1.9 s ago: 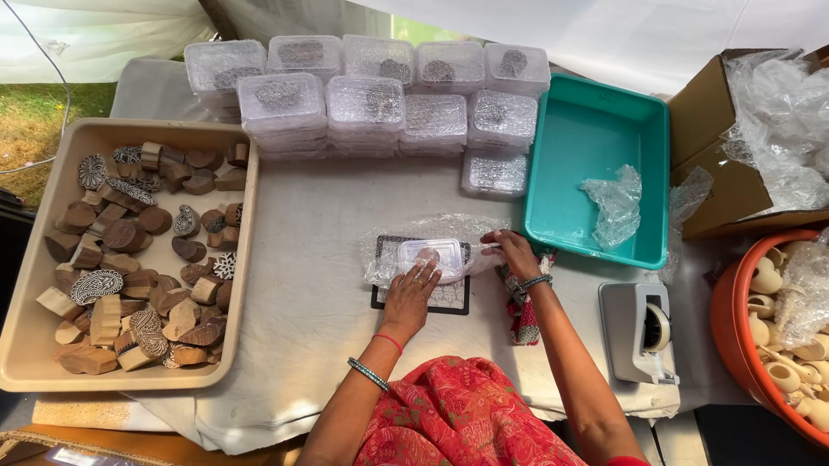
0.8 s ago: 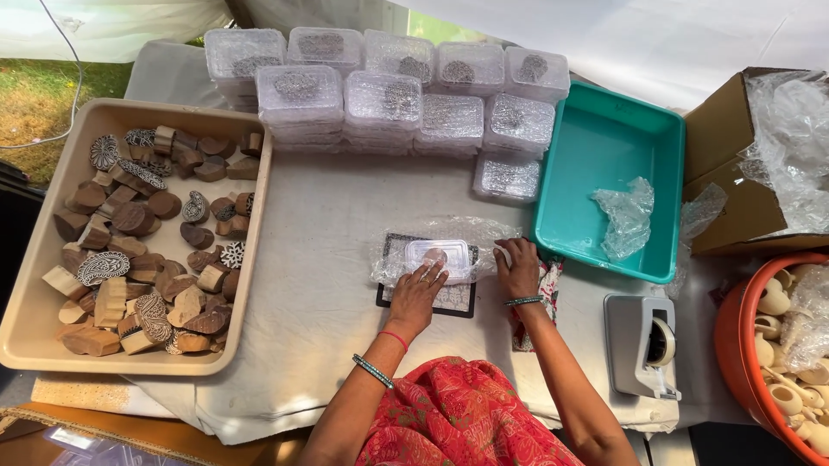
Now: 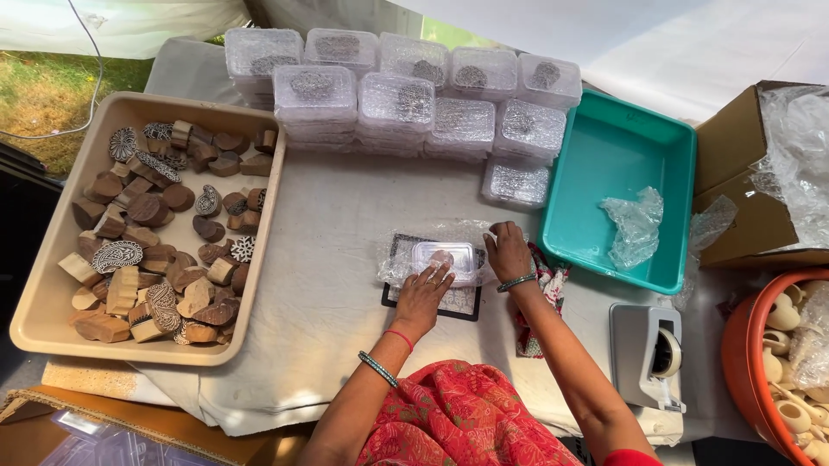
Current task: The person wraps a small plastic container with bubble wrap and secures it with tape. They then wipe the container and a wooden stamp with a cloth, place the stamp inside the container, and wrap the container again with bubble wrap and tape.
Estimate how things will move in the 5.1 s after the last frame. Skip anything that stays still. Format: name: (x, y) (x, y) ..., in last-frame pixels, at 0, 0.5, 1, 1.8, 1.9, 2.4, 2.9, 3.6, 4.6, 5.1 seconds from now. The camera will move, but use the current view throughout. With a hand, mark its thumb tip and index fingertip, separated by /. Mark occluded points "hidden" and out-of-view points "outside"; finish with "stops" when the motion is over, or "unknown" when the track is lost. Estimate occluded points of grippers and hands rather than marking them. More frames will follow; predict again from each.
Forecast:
bubble wrap sheet: (444, 252) (445, 258) (448, 270) (446, 268) (445, 269) (451, 269) (450, 266) (459, 263) stops
strip of clear tape: hidden hidden hidden hidden hidden hidden hidden (678, 396) (677, 418) (669, 433)
left hand: (428, 302)/(451, 274) (443, 299)/(451, 273) (431, 263)/(454, 234) (442, 274)/(440, 256) (442, 273)/(440, 257) (443, 271)/(438, 255) (442, 269)/(438, 253) stops
right hand: (485, 236)/(493, 230) (461, 242)/(456, 238) (458, 273)/(457, 255) (460, 276)/(467, 247) (461, 280)/(466, 254) (480, 291)/(488, 266) (501, 279)/(496, 273) (700, 400)/(708, 397) (685, 418)/(683, 426) (678, 447)/(686, 454)

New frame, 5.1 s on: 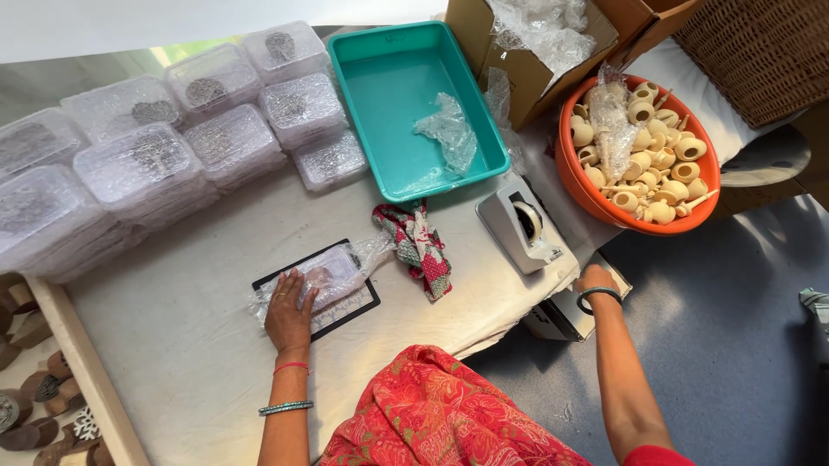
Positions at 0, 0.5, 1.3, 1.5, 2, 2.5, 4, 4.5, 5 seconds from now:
bubble wrap sheet: (324, 277) (326, 277) (322, 279) (324, 280) (323, 279) (324, 280) (313, 287) stops
strip of clear tape: (566, 273) (395, 260) (321, 264) (320, 269) (320, 278) (322, 284) hidden hidden hidden
left hand: (316, 290)/(302, 275) (322, 290)/(293, 263) (323, 290)/(296, 257) (325, 290)/(304, 266) (322, 286)/(303, 267) (321, 292)/(305, 266) (347, 291)/(331, 262) stops
right hand: (577, 279)/(584, 279) (401, 266)/(406, 269) (321, 267)/(331, 267) (321, 270)/(332, 269) (322, 278)/(331, 278) (325, 281)/(335, 283) (365, 262)/(365, 218) (357, 259)/(360, 239) (349, 253)/(349, 246)

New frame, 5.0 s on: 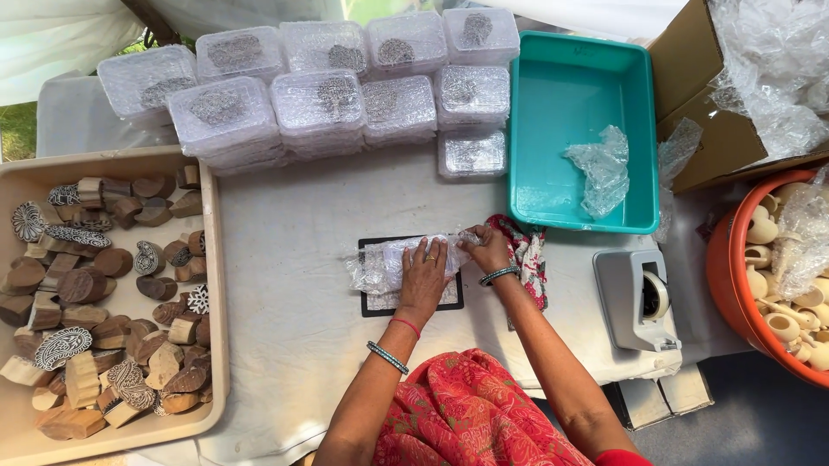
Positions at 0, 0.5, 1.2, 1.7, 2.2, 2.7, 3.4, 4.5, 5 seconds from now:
left hand: (450, 279)/(447, 242) (442, 274)/(446, 224) (431, 252)/(427, 243) (430, 251)/(425, 251) (438, 258)/(435, 231) (441, 269)/(439, 242) (442, 269)/(440, 242) (447, 276)/(441, 237) (444, 274)/(452, 252)
right hand: (459, 243)/(462, 236) (448, 259)/(451, 246) (412, 292)/(422, 259) (464, 251)/(463, 237) (472, 215)/(458, 228) (490, 240)/(479, 234) (474, 251)/(464, 238) (454, 259)/(451, 250) (478, 255)/(493, 238)

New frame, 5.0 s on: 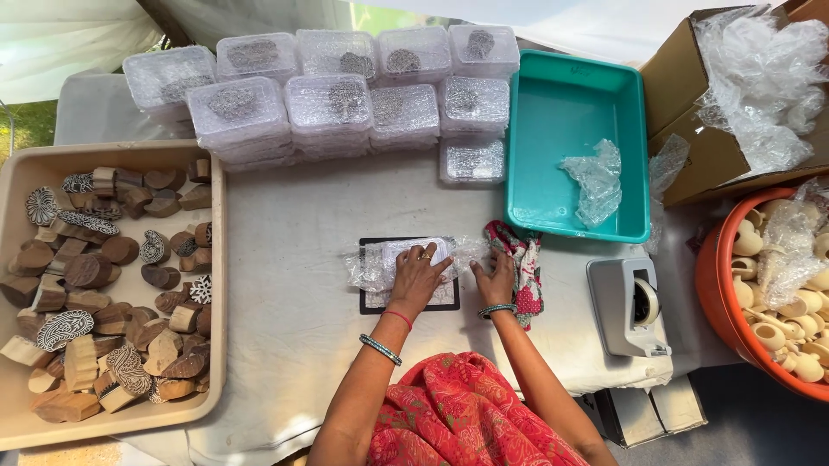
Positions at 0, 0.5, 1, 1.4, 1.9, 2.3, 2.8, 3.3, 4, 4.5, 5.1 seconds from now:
bubble wrap sheet: (413, 263) (408, 261) (403, 264) (403, 262) (400, 259) (400, 259) (390, 256) (400, 257) stops
left hand: (443, 280)/(451, 259) (442, 278)/(450, 258) (443, 278)/(433, 237) (421, 279)/(434, 246) (417, 288)/(420, 249) (419, 288)/(425, 255) (411, 284)/(417, 256) (408, 287)/(421, 255) (417, 293)/(420, 259) stops
right hand: (476, 263)/(492, 247) (462, 247)/(482, 234) (451, 254)/(458, 252) (423, 278)/(427, 257) (424, 278)/(426, 248) (452, 250)/(441, 229) (424, 260)/(424, 238) (463, 248)/(461, 228) (478, 236)/(477, 220) (711, 337)/(708, 332) (650, 344)/(648, 345)

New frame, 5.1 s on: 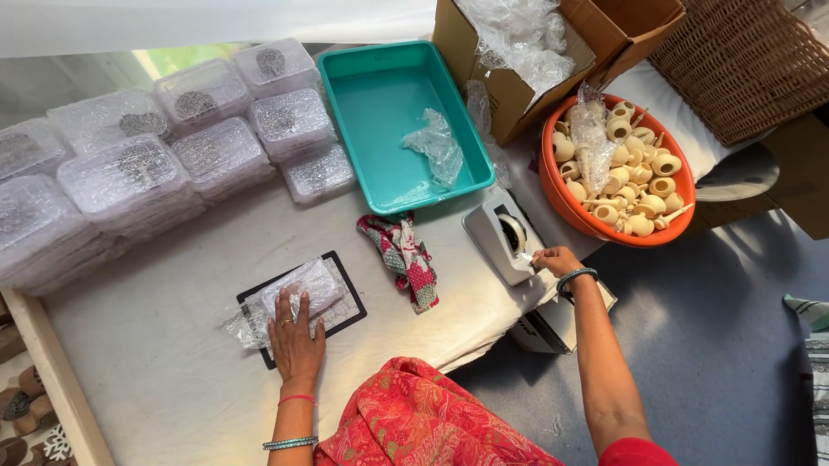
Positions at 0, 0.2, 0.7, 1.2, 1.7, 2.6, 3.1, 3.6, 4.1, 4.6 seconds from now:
strip of clear tape: (525, 260) (530, 264) (535, 271) (545, 268) (305, 272) (299, 281) (302, 281) (317, 286) hidden hidden
right hand: (532, 260)/(532, 262) (535, 262)/(537, 262) (541, 272)/(542, 277) (551, 270)/(555, 270) (311, 267)/(313, 267) (306, 274)/(307, 271) (306, 276)/(313, 270) (337, 282)/(335, 273) (341, 304)/(312, 293) (532, 240)/(534, 236)

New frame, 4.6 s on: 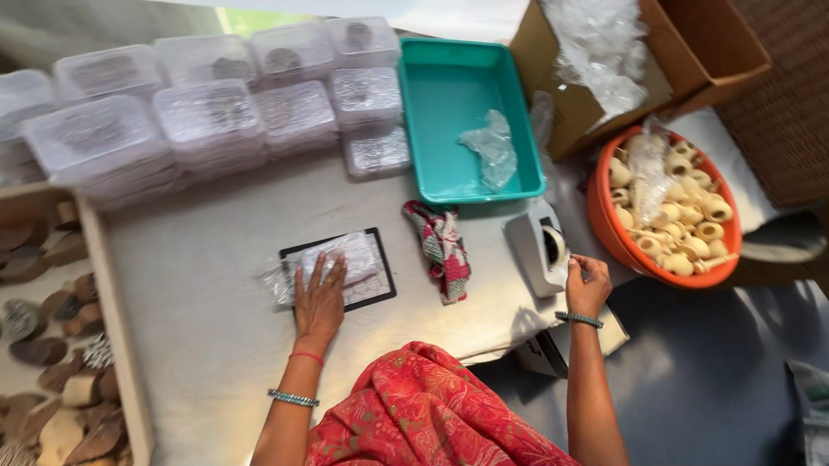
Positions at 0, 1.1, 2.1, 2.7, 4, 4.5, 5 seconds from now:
small clear plastic container: (341, 261) (344, 253) (346, 254) (347, 256) (326, 265) stops
strip of clear tape: hidden (570, 282) (520, 276) (357, 255) hidden hidden hidden
left hand: (334, 292)/(344, 263) (342, 294)/(348, 256) (345, 293)/(351, 256) (338, 294)/(352, 255) (308, 288)/(274, 289) (274, 267)/(279, 267) (287, 275)/(284, 267)
right hand: (573, 259)/(575, 255) (580, 279)/(577, 286) (531, 271)/(530, 271) (362, 249)/(364, 253) (311, 260)/(301, 241) (308, 284)/(305, 272) (305, 280)/(300, 249)

